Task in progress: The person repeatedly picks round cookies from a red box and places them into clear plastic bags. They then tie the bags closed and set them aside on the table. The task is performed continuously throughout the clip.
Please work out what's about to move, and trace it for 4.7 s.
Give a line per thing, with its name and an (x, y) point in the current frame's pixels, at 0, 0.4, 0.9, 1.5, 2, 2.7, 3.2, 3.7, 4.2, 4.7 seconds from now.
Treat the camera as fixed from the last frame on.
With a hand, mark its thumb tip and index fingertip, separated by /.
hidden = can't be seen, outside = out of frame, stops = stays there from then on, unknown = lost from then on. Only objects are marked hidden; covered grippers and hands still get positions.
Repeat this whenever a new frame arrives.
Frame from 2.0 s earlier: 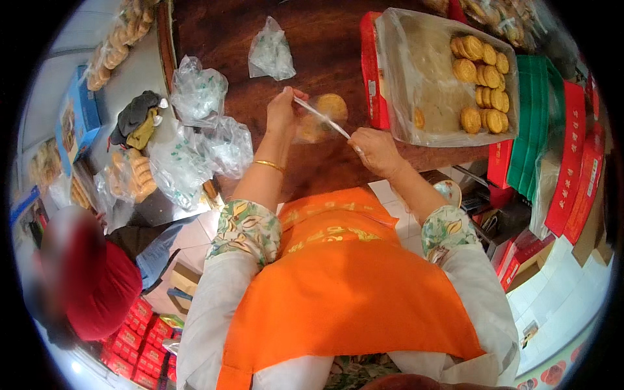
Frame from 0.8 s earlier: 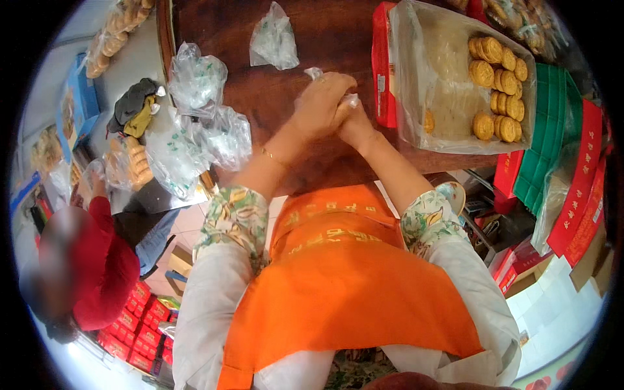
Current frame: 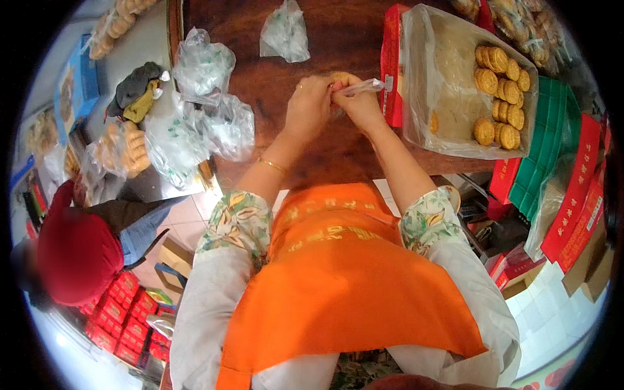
clear bag filled with round cookies: (336, 96) (337, 92) (322, 103) (331, 97) (334, 91) (363, 12) outside outside outside outside
left hand: (330, 89)/(332, 84) (324, 105)/(323, 101) (327, 86)/(332, 78) (329, 82)/(328, 80) (312, 78)/(306, 69) (308, 44)/(286, 25) (334, 83)/(331, 59) (331, 85)/(329, 60) (335, 81)/(332, 56) (335, 78)/(331, 54)
right hand: (333, 94)/(334, 90) (334, 101)/(335, 99) (330, 87)/(332, 81) (337, 90)/(340, 84) (354, 100)/(363, 80) (376, 26)/(369, 18) outside outside outside outside

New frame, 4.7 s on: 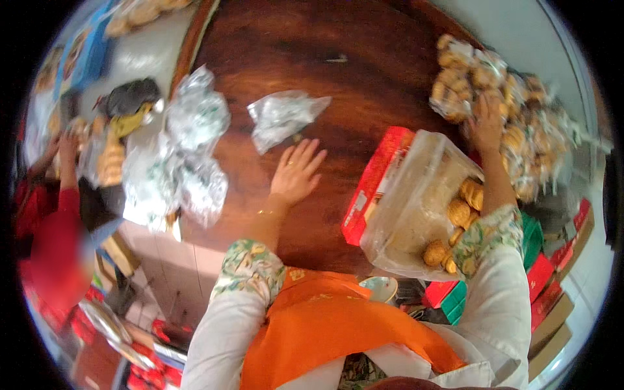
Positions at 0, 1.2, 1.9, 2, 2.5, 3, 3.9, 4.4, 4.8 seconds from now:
clear bag filled with round cookies: (486, 109) (495, 145) stops
clear plastic bag with green print: (283, 117) (289, 170) (279, 194) (275, 209) (271, 197) (291, 196) (279, 207) (302, 222) (298, 215)
left hand: (317, 173)/(322, 149) (271, 182)/(271, 174) (223, 217)/(216, 204) (229, 229)/(215, 220) (217, 191)/(210, 179) (238, 191)/(235, 181) (235, 206)/(232, 197) (263, 210)/(266, 205) (261, 203)/(260, 200)
right hand: (471, 115)/(480, 94) (334, 173)/(331, 166) (340, 165)/(339, 153) (324, 175)/(328, 161) (350, 217)/(372, 196) (367, 219)/(382, 211) (329, 209)/(321, 192) (275, 221)/(275, 212) (293, 230)/(296, 199)

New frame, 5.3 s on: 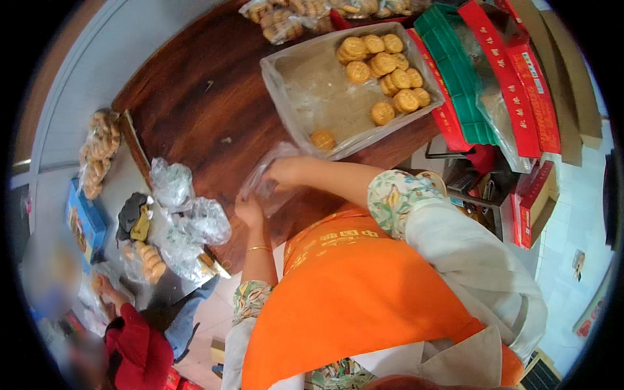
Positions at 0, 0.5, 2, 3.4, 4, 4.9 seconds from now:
clear plastic bag with green print: (271, 177) (275, 172) (279, 166) (265, 177) (268, 185) (268, 191)
short stack of round golden cookies: (358, 72) (357, 73) (334, 146) (252, 181) (254, 186) (252, 191)
single round golden cookie: (323, 139) (323, 139) (332, 153) hidden hidden hidden
tall stack of round golden cookies: (351, 50) (351, 50) (351, 50) (351, 50) (349, 57) (346, 73)
left hand: (251, 193)/(246, 191) (254, 189)/(254, 187) (264, 185)/(260, 184) (253, 192)/(245, 186) (251, 196)/(245, 192) (254, 200)/(245, 194)
right hand: (276, 184)/(276, 179) (354, 69)/(366, 71) (339, 157)/(325, 138) (253, 186)/(253, 178) (352, 60)/(354, 44) (353, 85)/(341, 55)

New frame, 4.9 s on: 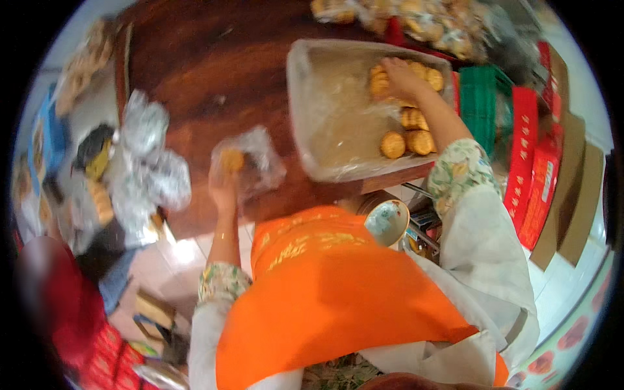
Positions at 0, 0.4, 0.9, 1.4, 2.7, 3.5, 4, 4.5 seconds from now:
clear plastic bag with green print: (248, 164) (256, 155) (259, 150) (260, 146) (258, 143) (255, 143) (250, 146) (244, 146)
short stack of round golden cookies: (231, 159) (240, 151) (245, 151) (244, 149) (237, 148) (239, 151) stops
tall stack of round golden cookies: (381, 83) (332, 117) (276, 146) (265, 137) (258, 132) (261, 135) (253, 139) (259, 138)
left hand: (229, 169)/(222, 159) (235, 157)/(226, 149) (237, 154)/(227, 143) (237, 153)/(228, 142) (232, 154)/(228, 146) (223, 160)/(224, 157) (222, 160)/(221, 160) (211, 175)/(209, 169)
right hand: (380, 96)/(384, 62) (319, 139)/(332, 99) (275, 142)/(272, 137) (264, 131)/(263, 127) (397, 147)/(401, 130) (244, 147)/(254, 138) (250, 142)/(260, 133) (282, 129)/(276, 112)

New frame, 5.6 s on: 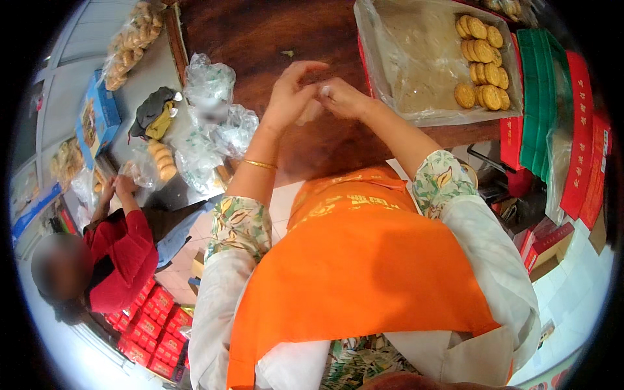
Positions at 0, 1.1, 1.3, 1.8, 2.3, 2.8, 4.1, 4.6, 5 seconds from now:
clear plastic bag with green print: (312, 105) (318, 102) (316, 103) (307, 105) (312, 101) (318, 98) (318, 86) stops
left hand: (317, 88)/(323, 72) (317, 102)/(317, 79) (315, 97)/(319, 85) (309, 81)/(316, 84) (315, 96)/(319, 87) (318, 87)/(316, 86) (309, 92)/(309, 96) (334, 93)/(328, 89) (326, 81)/(318, 77)
right hand: (310, 100)/(305, 96) (318, 101)/(314, 101) (320, 95)/(318, 91) (316, 85)/(320, 84) (320, 97)/(322, 93) (322, 92)/(321, 88) (325, 89)/(323, 84) (331, 99)/(324, 94) (326, 91)/(330, 92)

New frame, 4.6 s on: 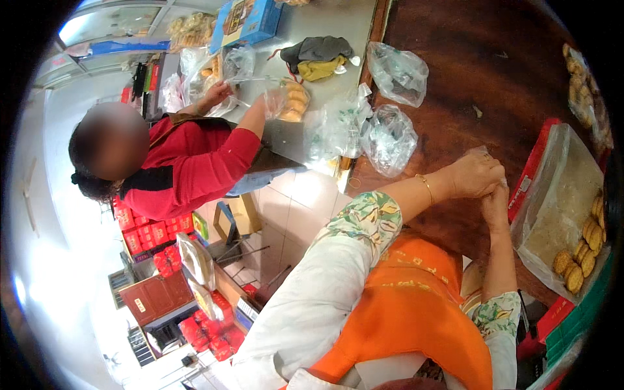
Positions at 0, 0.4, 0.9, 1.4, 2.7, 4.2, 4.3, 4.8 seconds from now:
clear plastic bag with green print: (483, 164) (484, 163) (472, 166) (486, 171) (478, 164) (585, 93) stops
left hand: (495, 184)/(493, 176) (498, 170)/(494, 160) (484, 167)/(492, 157) (488, 170)/(495, 160) (466, 142)/(468, 135) unknown
right hand: (484, 182)/(482, 172) (487, 174)/(489, 177) (483, 174)/(488, 172) (489, 166)/(493, 164) (489, 182)/(501, 174) unknown

